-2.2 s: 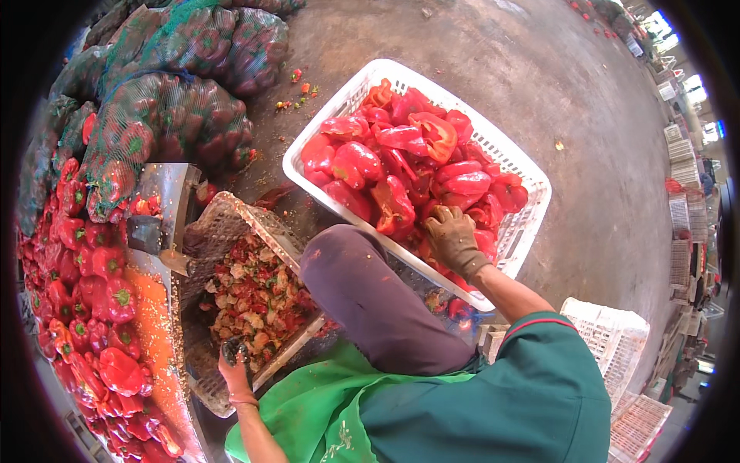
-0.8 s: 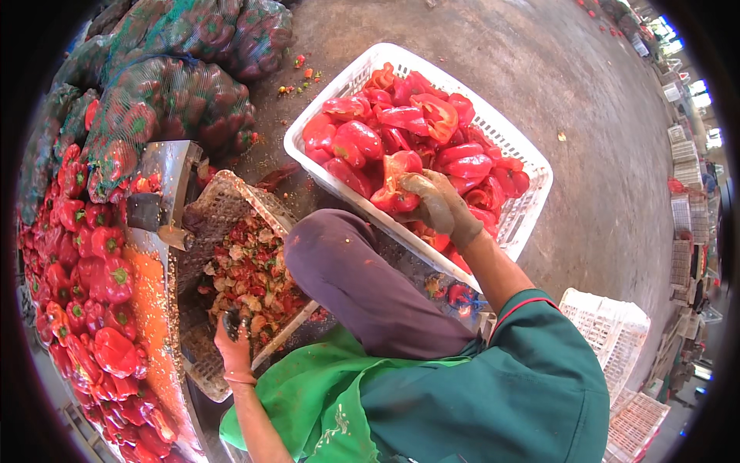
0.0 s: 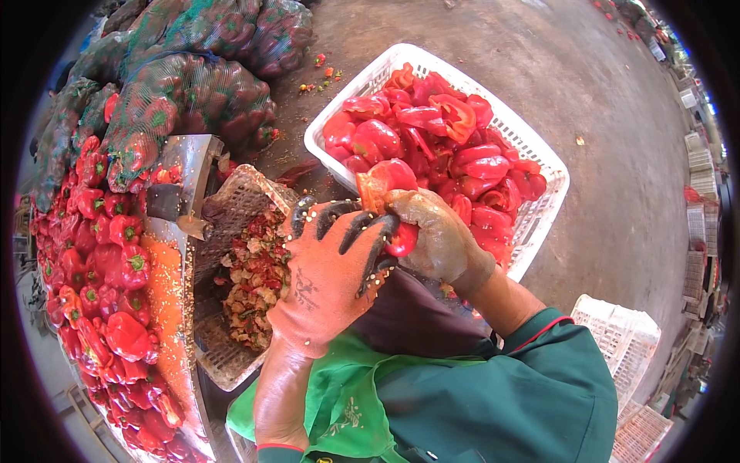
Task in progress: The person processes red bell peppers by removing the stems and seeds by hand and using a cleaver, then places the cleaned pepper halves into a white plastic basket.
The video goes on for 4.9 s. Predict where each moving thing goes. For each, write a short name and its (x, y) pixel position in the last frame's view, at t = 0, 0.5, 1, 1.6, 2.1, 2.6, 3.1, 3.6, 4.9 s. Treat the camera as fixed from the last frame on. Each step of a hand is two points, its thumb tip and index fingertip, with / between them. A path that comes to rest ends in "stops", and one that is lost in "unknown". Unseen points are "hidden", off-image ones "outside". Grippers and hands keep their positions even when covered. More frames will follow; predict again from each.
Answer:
cleaver with wooden handle: (169, 205) (169, 205) (169, 205) (169, 205) (169, 205) (169, 205) (169, 205) (169, 205) (174, 370)
split red pepper piece: (388, 199) (438, 206) (450, 219) stops
blemished red pepper piece: (527, 179) (527, 179) (527, 179) (526, 173) (527, 172) (477, 135) (159, 326) (165, 350) (160, 353)
left hand: (375, 270)/(384, 222) (329, 257)/(312, 219) (220, 316)/(217, 306) (237, 321)/(224, 310) (246, 320)/(231, 308) (267, 293)/(238, 266) (233, 336)/(175, 278) (197, 335)/(177, 323) (190, 354)/(174, 352)
right hand: (390, 211)/(371, 200) (460, 201)/(449, 191) (494, 205)/(518, 191) (529, 186)/(534, 173) (530, 185)/(529, 180) (505, 143)/(492, 125) (201, 298)/(200, 299) (191, 326)/(198, 321) (224, 371)/(182, 362)

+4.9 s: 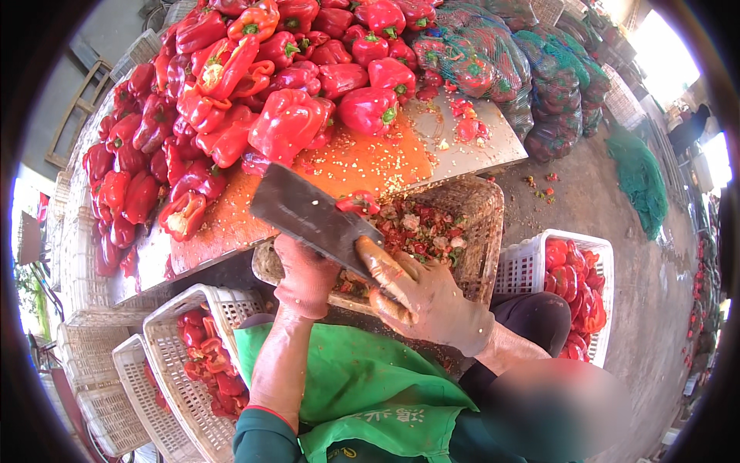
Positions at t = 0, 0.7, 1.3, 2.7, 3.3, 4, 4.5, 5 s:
cleaver with wooden handle: (321, 226) (464, 140) (454, 143) stops
blemished red pepper piece: (356, 205) (327, 203) (396, 248) hidden hidden hidden hidden hidden
broad red pepper piece: (569, 349) (569, 349) (569, 349) hidden (566, 314) (555, 372) hidden hidden
glossy red pepper piece: hidden hidden hidden hidden hidden (552, 323) (552, 323) (553, 302)
left hand: (336, 232)/(328, 211) (315, 206)/(311, 190) (395, 270)/(384, 219) (372, 262)/(377, 237) (383, 269)/(392, 244) (392, 285)/(404, 262) (403, 291)/(419, 270) (417, 292)/(435, 271)
right hand: (375, 297)/(368, 244) (462, 180)/(475, 168) (417, 259)/(409, 234) (564, 313)/(579, 296) (586, 317)/(595, 304) (563, 388)/(579, 379) (571, 362)/(577, 356) (554, 308)/(564, 295)

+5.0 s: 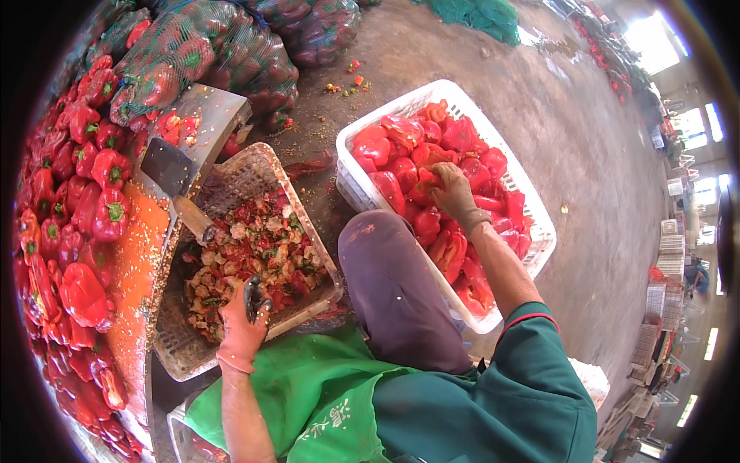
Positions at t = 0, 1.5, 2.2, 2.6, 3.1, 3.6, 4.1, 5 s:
glossy red pepper piece: (430, 181) (187, 286) (199, 281) (220, 189) (208, 225) (465, 135) (457, 136) hidden
small torn red pepper scrap: hidden hidden (175, 332) (126, 397) hidden hidden hidden hidden
left hand: (262, 306)/(254, 279) (196, 320)/(183, 302) (187, 332)/(188, 324) (131, 405)/(133, 395) outside (172, 454)/(160, 452) (185, 311)/(158, 292) (145, 313)/(130, 305)
right hand: (432, 188)/(431, 168) (195, 325)/(169, 277) (218, 294)/(178, 261) (224, 211)/(194, 181) (208, 268)/(180, 210) (447, 160)/(464, 135) (447, 179)/(458, 151) (105, 293)/(76, 277)

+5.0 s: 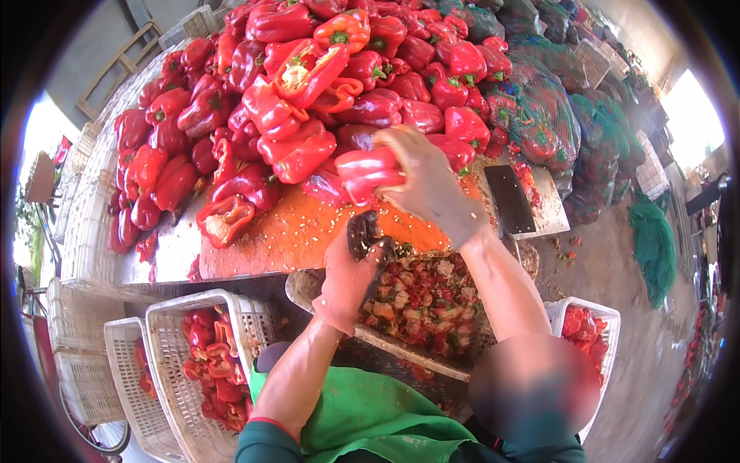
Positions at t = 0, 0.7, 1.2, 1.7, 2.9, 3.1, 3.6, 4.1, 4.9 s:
large red bell pepper: (370, 174) (453, 223) (506, 240) (465, 256) (449, 279) (455, 295) (430, 318) (486, 213) (599, 328)
left hand: (382, 244)/(373, 219) (405, 257)/(414, 211) (409, 222)/(394, 171) (446, 271)/(445, 222) (427, 269)/(429, 246) (424, 254)/(423, 241) (360, 219)/(369, 212) (358, 245)/(363, 229) (398, 279)/(395, 249)
right hand: (382, 187)/(380, 138) (460, 242)/(467, 213) (531, 237)/(495, 234) (475, 270)/(456, 260) (445, 307)/(453, 266) (445, 318)/(461, 270) (423, 340)/(433, 290) (477, 242)/(503, 208) (599, 339)/(606, 328)

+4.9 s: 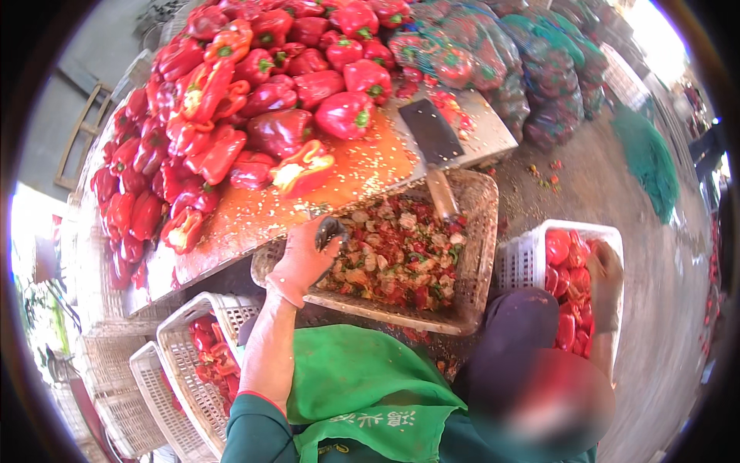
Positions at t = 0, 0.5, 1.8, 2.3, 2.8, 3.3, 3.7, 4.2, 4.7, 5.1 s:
red pepper half with pale core: (302, 168) (307, 175) (344, 226) (372, 182) (579, 332) hidden hidden hidden hidden hidden
long split red pepper: (206, 90) (206, 90) (206, 90) (206, 90) (206, 90) (206, 90) (206, 90) (205, 91) (238, 142) (270, 184)
left hand: (339, 240)/(328, 213) (287, 210)/(279, 189) (335, 238)/(328, 216) (338, 229)/(322, 210) (334, 226)/(320, 207) (341, 223)/(332, 208) (327, 220)/(317, 205) (310, 222)/(300, 209) (225, 188)/(261, 165) (278, 212)/(277, 168)
right hand: (594, 263)/(600, 248) (338, 185)/(322, 163) (366, 188)/(360, 194) (374, 145)/(392, 137) (583, 308)/(596, 309) (449, 155)/(456, 115) (346, 132)/(345, 99) (233, 100)/(216, 81) (275, 152)/(255, 141) (292, 237)/(287, 198)

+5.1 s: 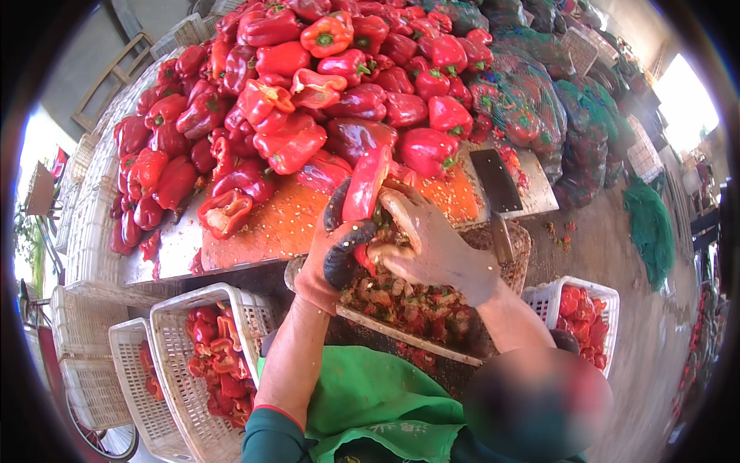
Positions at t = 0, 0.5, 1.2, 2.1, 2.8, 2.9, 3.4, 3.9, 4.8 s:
long split red pepper: (367, 194) (363, 198) (388, 207) (432, 188) (548, 245) (593, 293) hidden hidden hidden
curled red pepper half: (318, 89) (318, 89) (318, 89) (318, 89) (318, 89) (318, 89) (318, 89) (314, 86) (389, 222)
left hand: (367, 225)/(364, 180) (326, 202)/(357, 185) (381, 215)/(375, 185) (390, 250)/(367, 195) (263, 178)/(251, 165) (264, 186)/(248, 169) (307, 190)/(288, 171) (324, 192)/(307, 174) (385, 229)/(384, 207)
right hand: (372, 253)/(374, 213) (428, 282)/(427, 253) (401, 223)/(405, 214) (423, 212)/(434, 184) (571, 224)/(567, 208) (602, 291)/(608, 273) (611, 308)/(614, 304) (337, 110)/(328, 90) (415, 234)/(399, 220)

